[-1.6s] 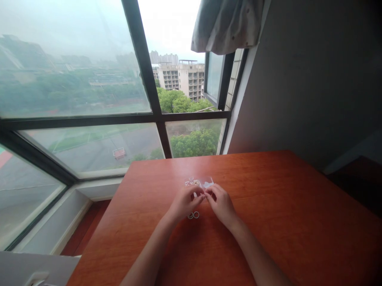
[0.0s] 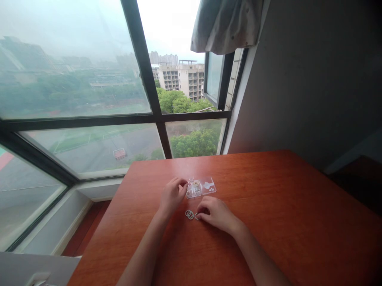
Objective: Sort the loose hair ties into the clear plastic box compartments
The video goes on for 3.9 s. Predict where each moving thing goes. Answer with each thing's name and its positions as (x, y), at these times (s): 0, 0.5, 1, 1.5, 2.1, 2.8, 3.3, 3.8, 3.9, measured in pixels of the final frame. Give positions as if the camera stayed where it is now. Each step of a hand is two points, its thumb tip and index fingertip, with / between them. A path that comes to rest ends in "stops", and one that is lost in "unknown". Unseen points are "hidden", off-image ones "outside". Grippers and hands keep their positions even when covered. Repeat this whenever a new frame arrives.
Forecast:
white hair tie: (197, 215) (200, 213) (203, 194) (193, 190) hidden hidden hidden hidden hidden
light green hair tie: (190, 215) (190, 215) (190, 215) (190, 215) (191, 216) (196, 213) (200, 195) (194, 190) (193, 189)
pale blue hair tie: (188, 213) (188, 213) (188, 213) (188, 213) (188, 213) (195, 213) (200, 210) stops
left hand: (187, 185)/(187, 187) (187, 187)/(189, 187) (202, 197)/(203, 198) (193, 190)/(195, 192) (185, 185)/(187, 187) (185, 186)/(187, 187) (197, 195)/(199, 196) (193, 190)/(194, 192) (191, 189)/(192, 191)
right hand: (199, 217)/(199, 215) (202, 210)/(201, 212) (206, 193)/(205, 196) (204, 198)/(203, 200) (192, 213)/(193, 212) (198, 211)/(196, 212) (203, 197)/(202, 201) stops

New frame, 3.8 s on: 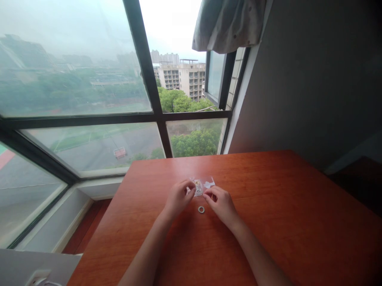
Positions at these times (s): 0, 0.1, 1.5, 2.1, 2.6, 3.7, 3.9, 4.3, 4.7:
pale blue hair tie: (201, 210) (201, 210) (202, 210) (204, 198) (202, 195) hidden hidden hidden hidden
cream hair tie: (201, 211) (201, 211) (201, 211) (201, 211) (201, 211) (201, 209) (201, 209) (201, 210) (203, 194)
left hand: (194, 190)/(195, 192) (192, 189)/(193, 190) (189, 188)/(190, 189) (194, 191)/(196, 192) (200, 197)/(201, 199) (190, 188)/(192, 189) (188, 186)/(189, 187) (189, 186)/(190, 188) (201, 197)/(201, 199)
right hand: (204, 195)/(205, 197) (204, 196)/(204, 199) (204, 210)/(205, 211) (206, 199)/(206, 202) (205, 196)/(206, 199) (202, 209)/(203, 209) (202, 209)/(203, 209) (203, 208)/(204, 209) (207, 194)/(208, 197)

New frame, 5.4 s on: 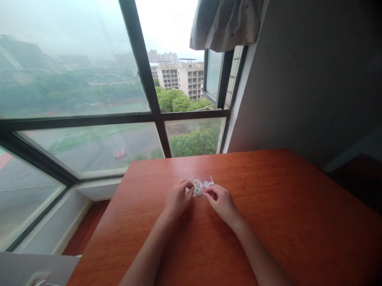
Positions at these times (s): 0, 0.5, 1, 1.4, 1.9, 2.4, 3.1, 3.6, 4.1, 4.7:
clear plastic box base: (195, 188) (195, 188) (193, 188) (193, 188) (198, 191) (201, 193) (201, 192) (200, 192) (215, 186) (223, 183)
clear plastic lid with white label: (208, 184) (208, 184) (208, 185) (208, 182) (199, 187) (201, 189) (201, 189) (201, 189) (215, 184) (222, 181)
left hand: (193, 189)/(194, 191) (189, 186)/(188, 179) (189, 197)/(188, 178) (191, 199)/(190, 180) (197, 200)/(194, 179) (198, 202)/(197, 182) (200, 201)/(198, 185) (199, 199)/(196, 183) (191, 188)/(192, 188) (191, 189)/(193, 189)
right hand: (206, 194)/(206, 196) (209, 189)/(210, 197) (215, 189)/(215, 183) (211, 189)/(211, 181) (205, 197)/(200, 190) (203, 200)/(200, 188) (204, 200)/(199, 189) (202, 202)/(200, 185) (214, 192)/(216, 176) (221, 189)/(223, 174)

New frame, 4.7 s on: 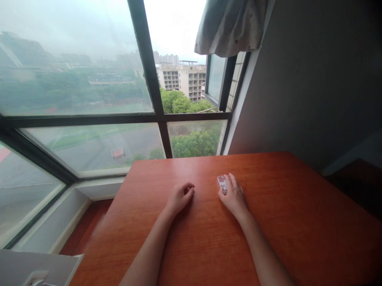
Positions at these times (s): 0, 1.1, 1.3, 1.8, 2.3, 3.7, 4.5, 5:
right hand: (223, 190)/(224, 175) (218, 188)/(216, 178) (205, 197)/(205, 203) (201, 201)/(203, 208) stops

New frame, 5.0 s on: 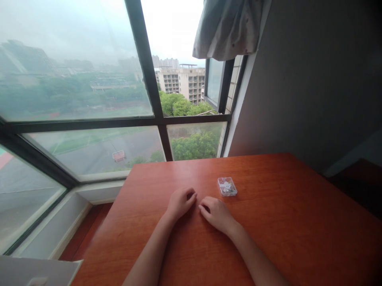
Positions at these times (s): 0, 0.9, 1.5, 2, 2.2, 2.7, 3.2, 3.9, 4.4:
clear plastic box base: (227, 188) (227, 188) (227, 188) (227, 188) (227, 188) (227, 188) (227, 188) (224, 187) (216, 187)
clear plastic lid with white label: (227, 185) (227, 185) (227, 185) (227, 185) (227, 185) (227, 185) (227, 185) (224, 184) (216, 185)
left hand: (195, 195)/(194, 199) (195, 195)/(194, 200) (195, 195)/(194, 199) (195, 195)/(194, 199) (195, 195)/(194, 199) (195, 195)/(194, 199) (195, 195)/(194, 199) (195, 195)/(194, 199) (204, 201)/(202, 187)
right hand: (202, 206)/(203, 211) (201, 207)/(203, 211) (201, 206)/(202, 211) (201, 207)/(202, 212) (201, 206)/(202, 211) (201, 206)/(202, 211) (201, 207)/(202, 211) (220, 187)/(220, 179) (217, 188)/(218, 175)

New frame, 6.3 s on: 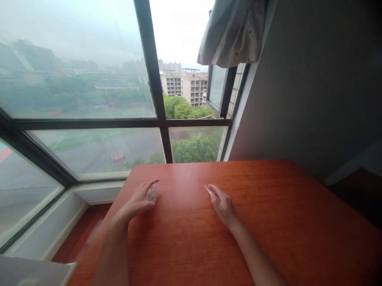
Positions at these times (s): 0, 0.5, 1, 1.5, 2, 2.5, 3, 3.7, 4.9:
clear plastic box base: (152, 193) (154, 184) (171, 184) (160, 181) stops
clear plastic lid with white label: (209, 191) (213, 194) (212, 207) (206, 200) (202, 201) (199, 200) (200, 193) (178, 186) (178, 185)
bunch of pastel hair ties: (152, 195) (159, 199) (159, 199) (159, 199) (162, 199) (158, 201) stops
left hand: (151, 203)/(159, 181) (160, 193)/(158, 173) (172, 190)/(165, 175) (158, 186)/(148, 178) (158, 203)/(161, 200) (154, 190)/(159, 187) (196, 204)/(196, 205) (168, 202)/(168, 201) (203, 204)/(204, 206)
right hand: (212, 195)/(208, 187) (217, 190)/(211, 186) (213, 194)/(211, 196) (212, 195)/(210, 193) (209, 195)/(208, 194) (206, 196)/(206, 194) (204, 198)/(206, 191) (206, 199)/(206, 193) (208, 202)/(203, 203)

